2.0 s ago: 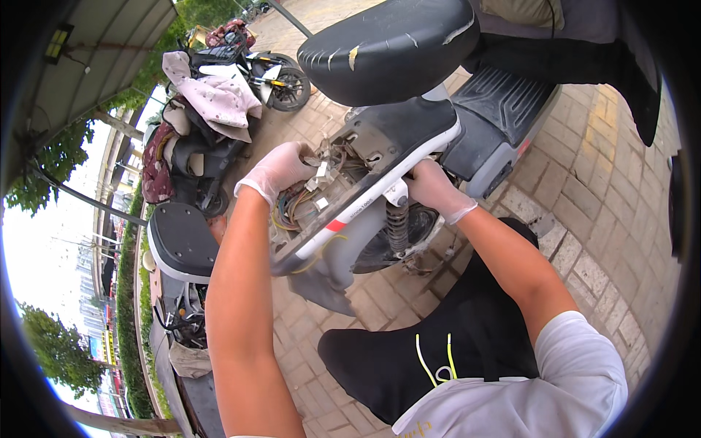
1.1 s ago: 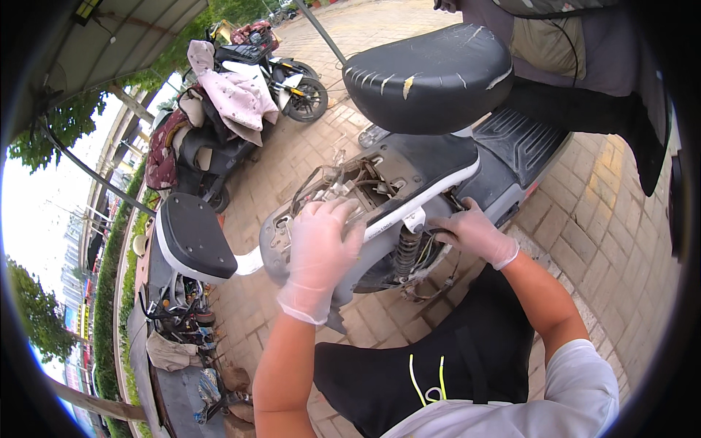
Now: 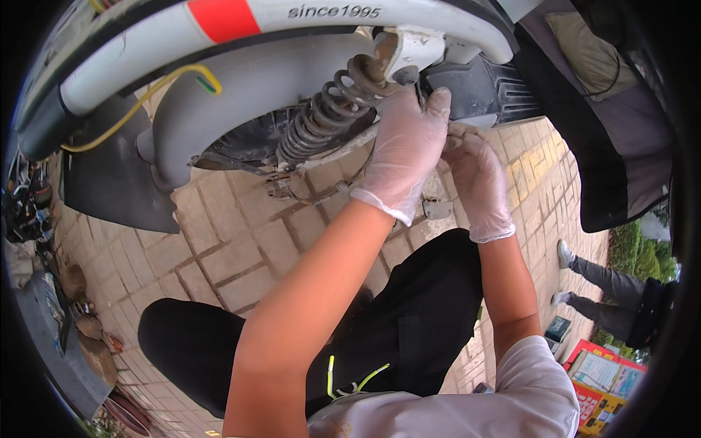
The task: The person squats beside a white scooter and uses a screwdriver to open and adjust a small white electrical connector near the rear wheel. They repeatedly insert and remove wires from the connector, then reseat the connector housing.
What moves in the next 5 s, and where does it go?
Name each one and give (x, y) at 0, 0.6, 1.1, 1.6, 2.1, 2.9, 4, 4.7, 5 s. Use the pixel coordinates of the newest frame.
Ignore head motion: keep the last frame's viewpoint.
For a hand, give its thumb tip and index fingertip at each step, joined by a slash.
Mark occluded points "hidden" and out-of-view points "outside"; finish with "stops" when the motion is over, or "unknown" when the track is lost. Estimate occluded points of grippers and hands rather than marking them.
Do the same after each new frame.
black motor cable with white connector: (429, 104) (428, 87) (413, 85) (418, 107) (474, 84) (487, 91) (429, 149) (416, 142) (401, 145)
left hand: (439, 93)/(421, 77) (443, 111)/(443, 104) (419, 118)/(420, 104) (424, 129)/(423, 110) (425, 45)/(431, 42) (432, 63)/(433, 55) (390, 141)/(404, 137) (410, 142)/(416, 140) (402, 142)/(410, 153)
right hand: (465, 139)/(447, 123) (421, 63)/(427, 59) (407, 62)/(414, 63) (411, 76)/(415, 78) (458, 77)/(465, 78) (481, 88)/(472, 91) (428, 156)/(415, 138) (405, 148)/(400, 148) (393, 162)/(377, 162)

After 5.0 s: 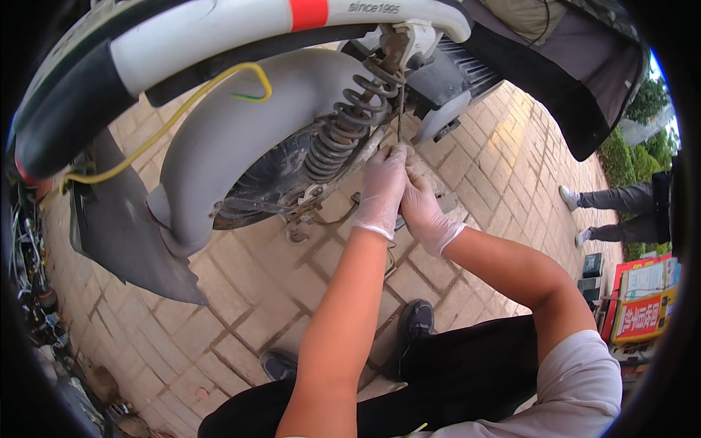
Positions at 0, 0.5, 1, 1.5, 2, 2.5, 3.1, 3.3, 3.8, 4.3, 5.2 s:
black motor cable with white connector: (400, 148) (402, 146) (383, 198) (406, 216) (459, 174) (371, 169) (375, 150) (384, 148) (375, 106) (364, 121) (408, 156)
thin brake cable with metal clip: (353, 201) hidden hidden hidden (359, 179) (352, 305) (366, 304) (367, 275) (373, 274) stops
left hand: (400, 143)/(410, 152) (389, 116)/(406, 144) (389, 192)/(397, 227) (413, 222)/(403, 223) (370, 216)/(351, 186) (316, 337)/(307, 339) (336, 342)/(329, 339) (358, 315)/(351, 306) (391, 117)/(370, 89) (380, 124)/(360, 124) (388, 155)/(392, 160)
right hand: (399, 164)/(383, 172) (401, 172)/(387, 168) (388, 243)/(382, 230) (415, 238)/(412, 254) (469, 164)/(455, 203) (376, 184)/(382, 175) (367, 154)/(358, 157) (378, 149)/(372, 153) (366, 131)/(359, 136) (370, 149)/(362, 153) (359, 146)/(350, 140)

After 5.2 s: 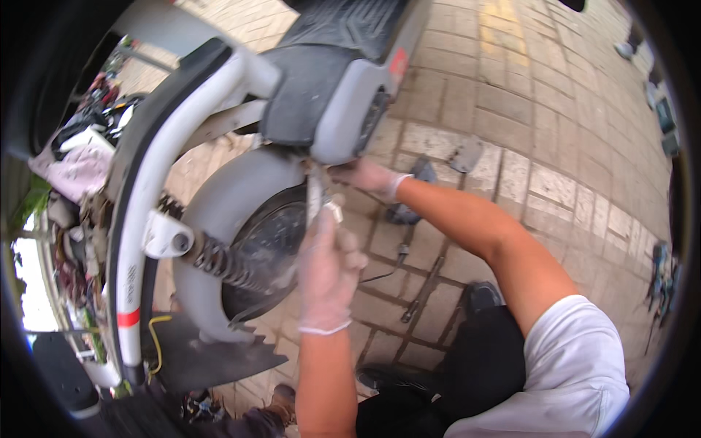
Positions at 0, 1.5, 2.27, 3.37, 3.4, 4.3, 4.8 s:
black motor cable with white connector: (331, 206) (395, 184) hidden hidden hidden hidden hidden
left hand: (319, 212)/(336, 201) (404, 351)/(402, 344) unknown
right hand: (331, 176)/(325, 169) (461, 304)/(460, 294) unknown

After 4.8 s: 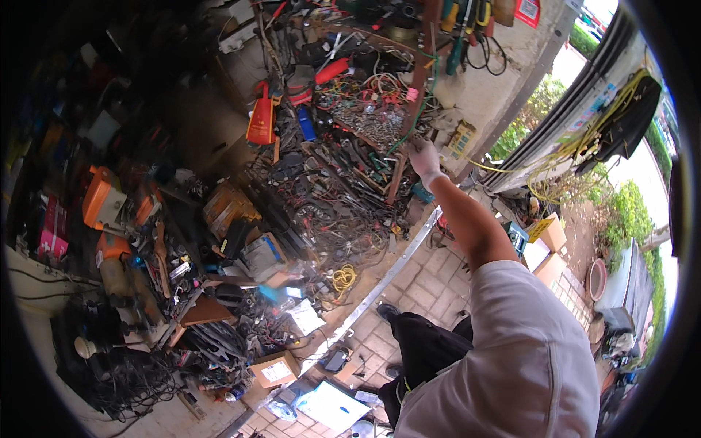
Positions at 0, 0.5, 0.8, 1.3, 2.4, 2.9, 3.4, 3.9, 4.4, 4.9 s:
bent black wire tool: (414, 140) (383, 424) outside outside outside outside outside outside outside outside
left hand: (328, 411)/(334, 408) outside/(384, 433) outside outside outside outside outside outside stops
right hand: (409, 145)/(412, 144) (384, 425)/(384, 421) outside outside outside outside outside outside outside outside

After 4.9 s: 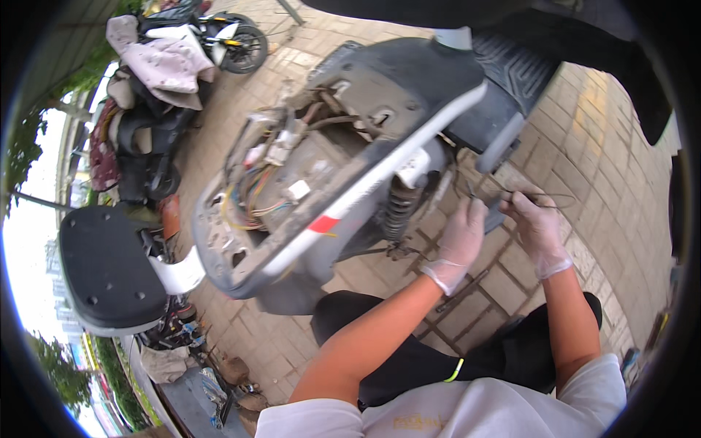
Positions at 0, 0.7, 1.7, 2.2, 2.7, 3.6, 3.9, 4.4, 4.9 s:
black motor cable with white connector: (471, 194) (478, 211) (476, 209) (474, 209) (471, 206) (468, 202) (468, 202) (467, 208) (487, 198)
bent black wire tool: (539, 198) (547, 209) (533, 241) (532, 240) (533, 225) (527, 224) (524, 226) (507, 238) (522, 210)
left hand: (478, 200)/(479, 209) (488, 228)/(492, 213) (486, 214)/(487, 222) (485, 210)/(486, 217) (487, 208)/(489, 213) (481, 201)/(482, 209) (479, 195)/(482, 202) (474, 217)/(467, 196) (482, 222)/(479, 197)
right hand: (517, 194)/(510, 188) (512, 213)/(505, 205) (496, 224)/(494, 215) (493, 222)/(492, 209) (496, 217)/(489, 207) (491, 211)/(488, 200) (491, 206)/(488, 196) (490, 209)/(485, 199) (488, 210)/(488, 220)

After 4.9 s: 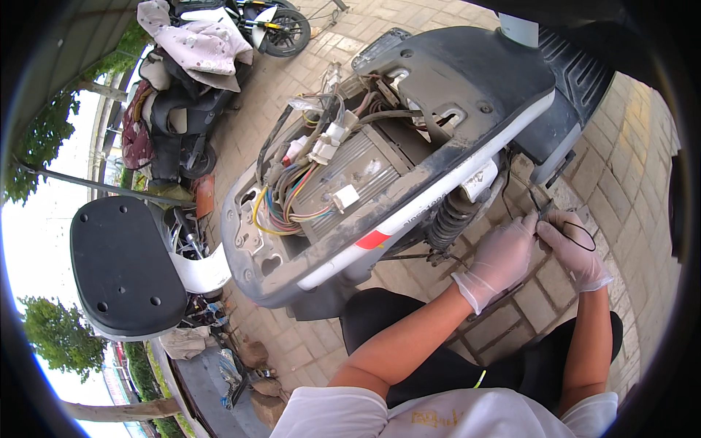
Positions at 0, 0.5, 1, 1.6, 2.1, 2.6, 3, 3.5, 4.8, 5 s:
black motor cable with white connector: (538, 212) (542, 206) (531, 208) (534, 218) (518, 220) (529, 226) (532, 212) (524, 223) (523, 217) (534, 209)
bent black wire tool: (572, 231) (588, 219) (622, 217) (586, 228) (574, 248) (573, 249) (592, 262) (596, 250) (580, 258) (587, 251)
left hand: (531, 238)/(530, 210) (542, 222)/(537, 223) (528, 205)/(540, 213) (535, 230)/(539, 213) (530, 235)/(520, 216) (539, 237)/(529, 220) (547, 222)/(537, 205) (533, 237)/(530, 213) (521, 225)/(533, 207) (529, 221)/(540, 205)
right hand: (539, 226)/(537, 237) (550, 213)/(554, 225) (596, 193)/(592, 206) (585, 228)/(584, 215) (576, 228)/(575, 208) (569, 238)/(562, 222) (600, 252)/(589, 202) (570, 228)/(559, 213) (546, 231)/(543, 221) (555, 228)/(553, 220)

